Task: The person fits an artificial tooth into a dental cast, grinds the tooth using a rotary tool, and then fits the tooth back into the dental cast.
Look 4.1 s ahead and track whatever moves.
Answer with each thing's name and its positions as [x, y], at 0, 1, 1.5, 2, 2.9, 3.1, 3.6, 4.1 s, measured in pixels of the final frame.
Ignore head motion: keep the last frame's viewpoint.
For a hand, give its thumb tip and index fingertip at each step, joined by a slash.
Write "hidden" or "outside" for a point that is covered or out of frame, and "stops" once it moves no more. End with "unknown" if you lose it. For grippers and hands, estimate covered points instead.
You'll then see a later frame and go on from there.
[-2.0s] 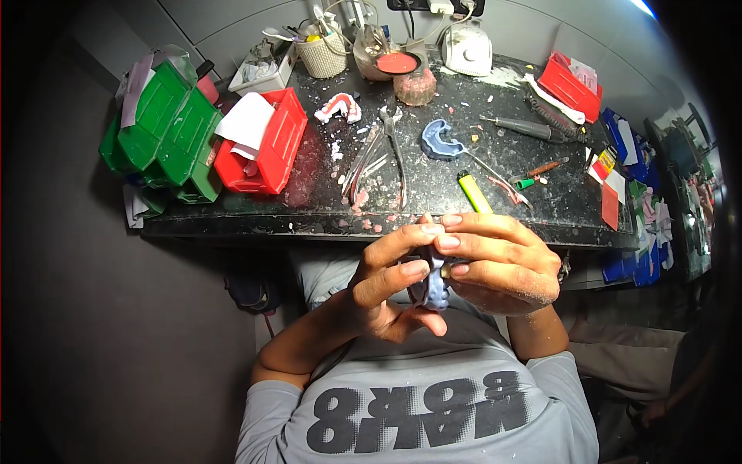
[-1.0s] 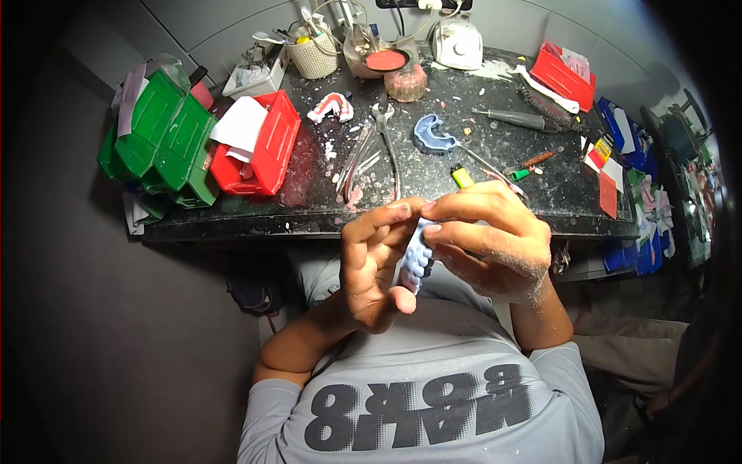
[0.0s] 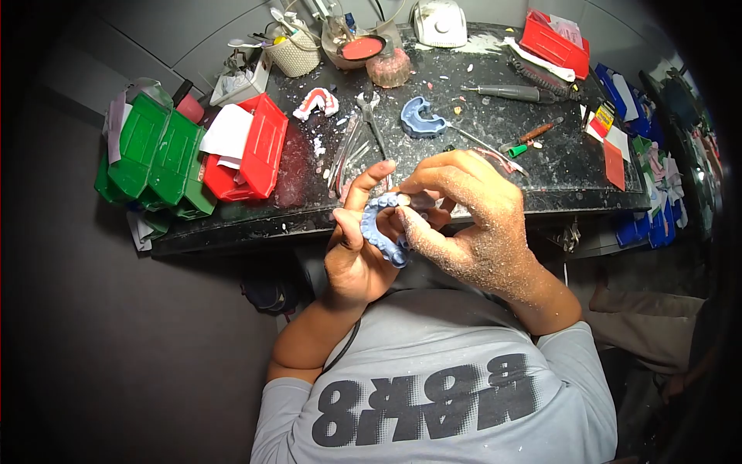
blue dental cast with pegs: [384, 227] [381, 227] [385, 225] [395, 220] [394, 224] [392, 216] [370, 161] [352, 170]
small white artificial tooth: [402, 200] [403, 197] [404, 196] [405, 191] [411, 195] [412, 189] [431, 149] [403, 202]
left hand: [326, 212]/[389, 159] [322, 209]/[387, 161] [322, 203]/[381, 163] [347, 195]/[391, 186] [324, 203]/[395, 186] [321, 193]/[392, 180] [355, 138]/[355, 144] [398, 206]/[401, 190]

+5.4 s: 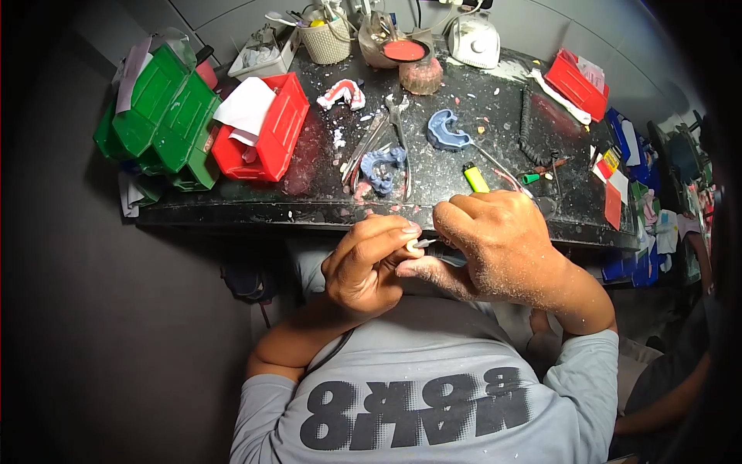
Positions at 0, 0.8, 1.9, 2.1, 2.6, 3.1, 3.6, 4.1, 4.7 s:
small white artificial tooth: [413, 246] [409, 242] [410, 240] [410, 240] [411, 238] [412, 242] [405, 231] [421, 219] hidden
gray rotary tool handpiece: [464, 241] [457, 240] [456, 239] [457, 239] [458, 239] [462, 243] [526, 115] [536, 117] [536, 117]
left hand: [405, 241]/[410, 223] [390, 240]/[403, 223] [411, 241]/[402, 223] [412, 241]/[403, 226] [411, 237]/[404, 223] [405, 231]/[410, 222] [406, 225]/[400, 216] [420, 217]/[429, 198] [422, 212]/[420, 182]
right hand: [412, 270]/[459, 235] [406, 263]/[448, 241] [407, 262]/[439, 239] [405, 258]/[446, 241] [409, 258]/[440, 240] [416, 263]/[449, 244] [505, 100]/[510, 98] [481, 166]/[484, 152] [456, 215]/[458, 204]

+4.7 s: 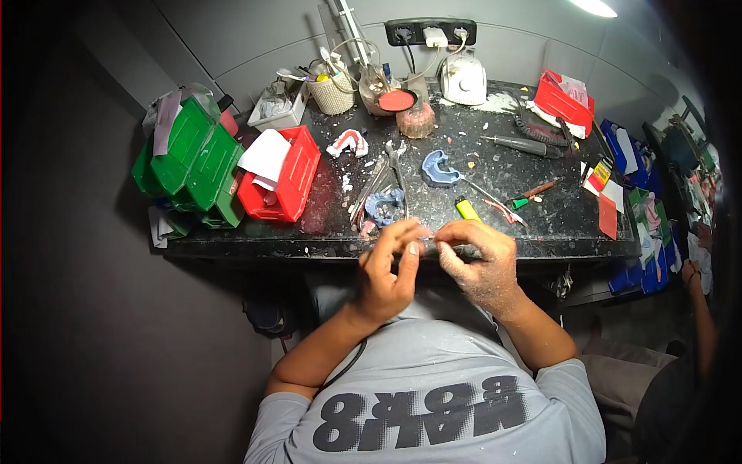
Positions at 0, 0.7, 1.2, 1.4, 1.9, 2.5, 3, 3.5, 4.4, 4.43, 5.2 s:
blue dental cast with pegs: [384, 206] [424, 241] [437, 253] [435, 258] [430, 270] [399, 286] [399, 283] [399, 282] [394, 274] [395, 272] [415, 271]
small white artificial tooth: hidden hidden hidden [458, 241] hidden hidden [412, 266] [412, 266] [407, 262] [408, 260] [414, 256]
left hand: [415, 243]/[412, 217] [431, 271]/[419, 220] [442, 281]/[436, 234] unknown
right hand: [444, 243]/[444, 233] [462, 230]/[463, 219] [471, 235]/[473, 224] [467, 246]/[467, 235] [449, 258]/[451, 245] [417, 275]/[419, 259] [417, 274]/[422, 257] [417, 275]/[421, 256] [418, 284]/[420, 255] [419, 282]/[420, 254] [431, 259]/[426, 238]

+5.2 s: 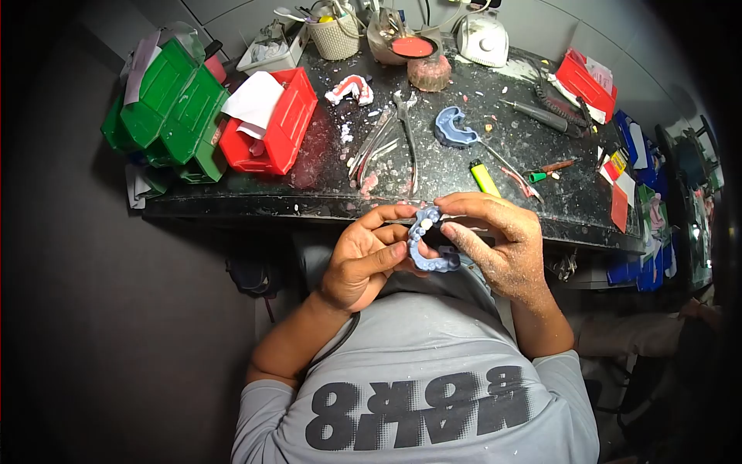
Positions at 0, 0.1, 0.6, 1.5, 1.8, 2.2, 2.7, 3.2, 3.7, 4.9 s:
blue dental cast with pegs: [428, 241] [428, 242] [419, 239] [430, 174] [430, 170] [409, 204] [410, 211] [407, 214] stops
small white artificial tooth: [427, 224] [427, 228] [417, 230] [417, 168] [419, 163] [409, 205] [410, 214] [408, 220] stops
left hand: [399, 243]/[413, 205] [406, 248]/[417, 204] [412, 259]/[418, 204] [389, 169]/[414, 157] [384, 160]/[411, 147] [389, 198]/[407, 164] [396, 210]/[409, 167] [395, 220]/[407, 169] [400, 224]/[406, 172] [402, 227]/[405, 170]
right hand: [448, 229]/[444, 204] [446, 229]/[443, 210] [439, 232]/[429, 210] [450, 187]/[453, 164] [456, 189]/[456, 162] [438, 236]/[436, 221] [437, 247]/[435, 231] [440, 257]/[437, 242] stops

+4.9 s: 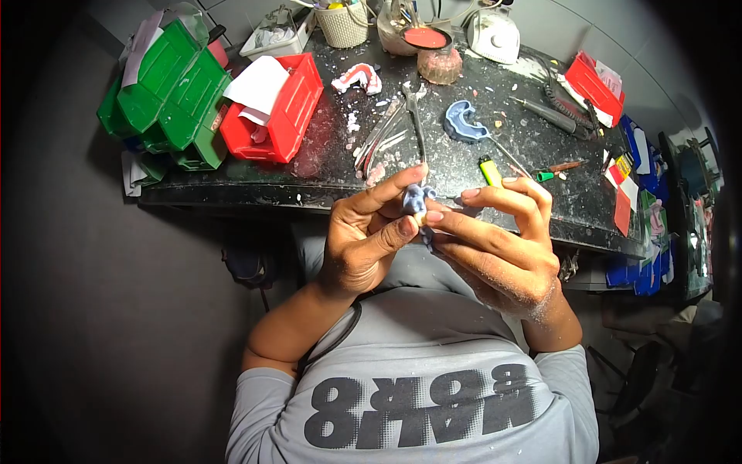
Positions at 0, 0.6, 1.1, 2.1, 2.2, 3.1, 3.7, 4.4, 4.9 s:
blue dental cast with pegs: [417, 209] [418, 210] [419, 210] [423, 202] stops
small white artificial tooth: [420, 217] [421, 218] [420, 218] [420, 202] [420, 197] [431, 212] [430, 205] stops
left hand: [414, 222]/[419, 163] [413, 221]/[418, 161] [411, 223]/[417, 160] [406, 206]/[419, 161] [408, 204]/[423, 164] [412, 227]/[397, 178] [412, 217]/[401, 176] [404, 216]/[399, 175] [404, 214]/[399, 174]
right hand: [451, 259]/[447, 238] [452, 257]/[448, 239] [453, 256]/[450, 238] [455, 246]/[449, 224] [451, 235]/[446, 217] [469, 215]/[456, 189] [465, 208]/[456, 180] stops

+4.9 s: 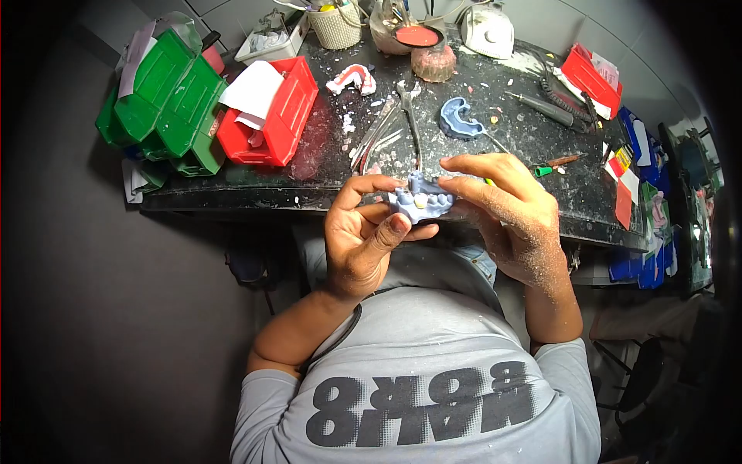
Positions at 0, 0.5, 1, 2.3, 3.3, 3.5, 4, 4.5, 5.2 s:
blue dental cast with pegs: [422, 201] [421, 198] [413, 183] [406, 178] [409, 176] [411, 177] [394, 148] [352, 143] [331, 144]
small white artificial tooth: [421, 201] [420, 198] [406, 177] [396, 171] [420, 187] [425, 190] hidden hidden hidden
left hand: [398, 214]/[393, 174] [397, 210]/[392, 173] [369, 179]/[391, 158] [352, 171]/[389, 149] [411, 217]/[374, 161] [414, 221]/[381, 165] [383, 170]/[366, 141] [342, 164]/[326, 139] [320, 167]/[305, 140]
right hand: [457, 208]/[447, 177] [457, 207]/[448, 173] [452, 192]/[448, 159] [450, 189]/[442, 160] [452, 179]/[446, 150] [449, 192]/[445, 162] [450, 160]/[447, 135] [473, 157]/[469, 139] [497, 158]/[494, 137]

